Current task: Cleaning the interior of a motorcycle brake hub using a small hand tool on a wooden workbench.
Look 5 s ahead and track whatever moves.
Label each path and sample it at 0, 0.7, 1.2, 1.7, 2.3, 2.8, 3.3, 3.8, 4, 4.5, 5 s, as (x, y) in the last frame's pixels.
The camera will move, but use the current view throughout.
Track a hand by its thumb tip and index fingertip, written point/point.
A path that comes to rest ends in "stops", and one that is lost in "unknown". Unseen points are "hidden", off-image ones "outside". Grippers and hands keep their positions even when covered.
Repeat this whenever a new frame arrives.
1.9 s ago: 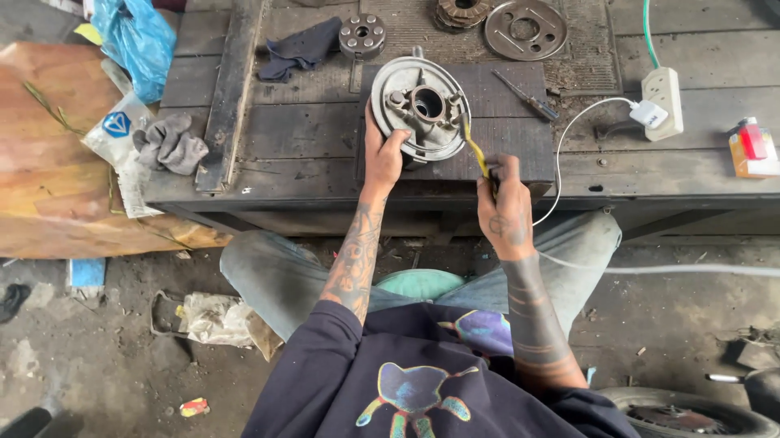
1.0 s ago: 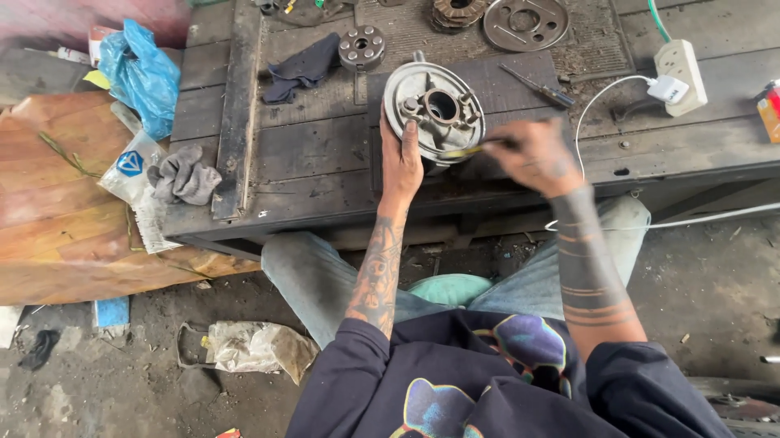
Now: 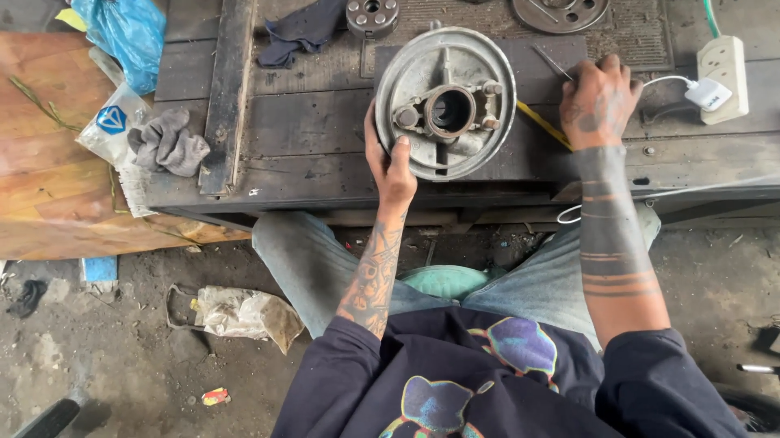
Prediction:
round silver brake hub plate: (445, 105) (440, 89) (450, 101) (444, 103) (441, 95) (442, 86) (444, 90) (444, 93) (443, 92) (441, 84) (440, 83)
black-handled screwdriver: (563, 73) (480, 180) (456, 177) (444, 172) (455, 168) (446, 153) (452, 159) (456, 157) (453, 153) (438, 145) (439, 144)
left hand: (402, 137)/(380, 98) (417, 119)/(399, 74) (427, 147)/(413, 112) (407, 142)/(408, 121) (401, 137)/(399, 102) (405, 137)/(400, 101) (402, 132)/(401, 93) stops
right hand: (571, 85)/(577, 79) (480, 183)/(482, 174) (462, 183)/(459, 183) (444, 172)/(441, 168) (458, 173)/(457, 166) (446, 159)/(444, 150) (451, 163)/(452, 152) (447, 159)/(444, 150) (447, 156)/(443, 147) (437, 156)/(432, 147) (430, 151)/(434, 144)

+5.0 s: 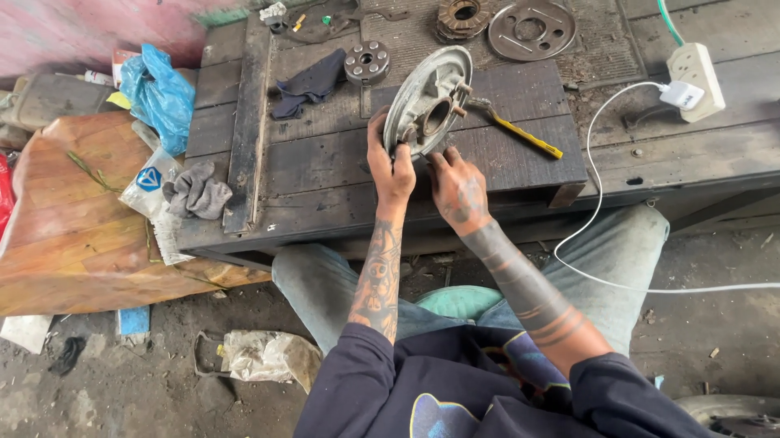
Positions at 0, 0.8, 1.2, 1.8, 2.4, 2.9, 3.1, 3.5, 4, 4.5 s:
black-handled screwdriver: (436, 158) (466, 119) (463, 118) (464, 104) (482, 103) (472, 128) (467, 128) (465, 125) (469, 124) (473, 152)
right hand: (429, 165)/(432, 159) (474, 127)/(473, 124) (470, 126)/(467, 124) (475, 116)/(466, 115) (485, 118)/(475, 119) (478, 130)/(467, 124) (475, 135)/(462, 124) (476, 132)/(467, 127) (481, 134)/(473, 127) (474, 154)/(469, 148)

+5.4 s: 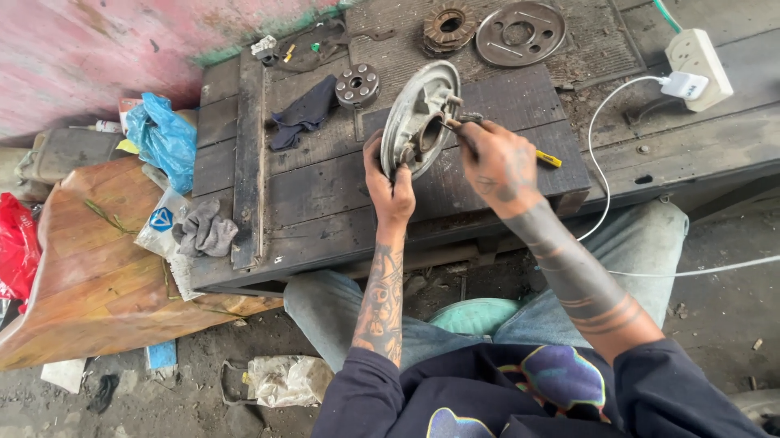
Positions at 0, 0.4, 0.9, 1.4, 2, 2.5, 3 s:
black-handled screwdriver: (459, 134) (438, 144) (439, 142) (459, 140) (451, 138) (458, 140) (457, 159)
left hand: (400, 166)/(387, 138) (400, 161)/(386, 132) (400, 163)/(386, 134) (395, 166)/(384, 134) (390, 166)/(381, 136) stops
right hand: (463, 146)/(463, 141) (455, 154)/(447, 153) (447, 147)/(440, 143) (461, 143)/(456, 137) (451, 144)/(441, 134) (460, 148)/(451, 139) (461, 162)/(458, 166)

